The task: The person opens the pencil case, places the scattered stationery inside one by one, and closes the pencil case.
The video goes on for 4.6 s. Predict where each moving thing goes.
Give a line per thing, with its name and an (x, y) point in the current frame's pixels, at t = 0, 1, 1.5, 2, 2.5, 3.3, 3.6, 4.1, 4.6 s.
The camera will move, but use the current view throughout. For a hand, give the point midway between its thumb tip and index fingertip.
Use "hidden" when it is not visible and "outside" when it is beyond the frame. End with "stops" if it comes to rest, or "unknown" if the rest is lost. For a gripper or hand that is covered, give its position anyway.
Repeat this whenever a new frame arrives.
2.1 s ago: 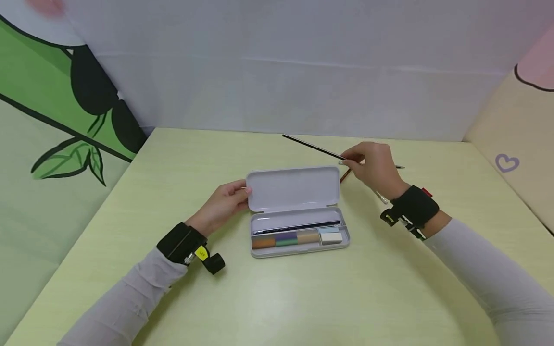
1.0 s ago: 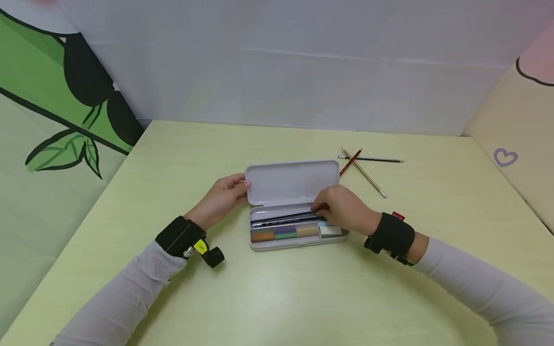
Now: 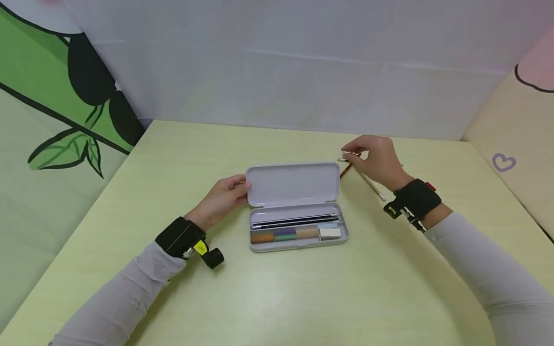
red pencil: (348, 168) (348, 164) (336, 148) (304, 174) (295, 209) (292, 217) stops
right hand: (334, 156) (337, 167) (334, 150) (308, 174) (295, 208) (291, 216) (289, 217) (289, 218) (326, 162)

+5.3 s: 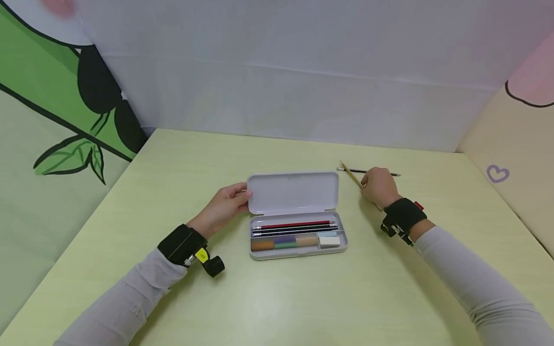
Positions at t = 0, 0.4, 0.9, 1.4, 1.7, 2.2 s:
yellow pencil: (358, 183) (352, 171) (306, 200) (297, 212) (291, 219) (291, 220)
right hand: (355, 186) (348, 176) (307, 202) unknown

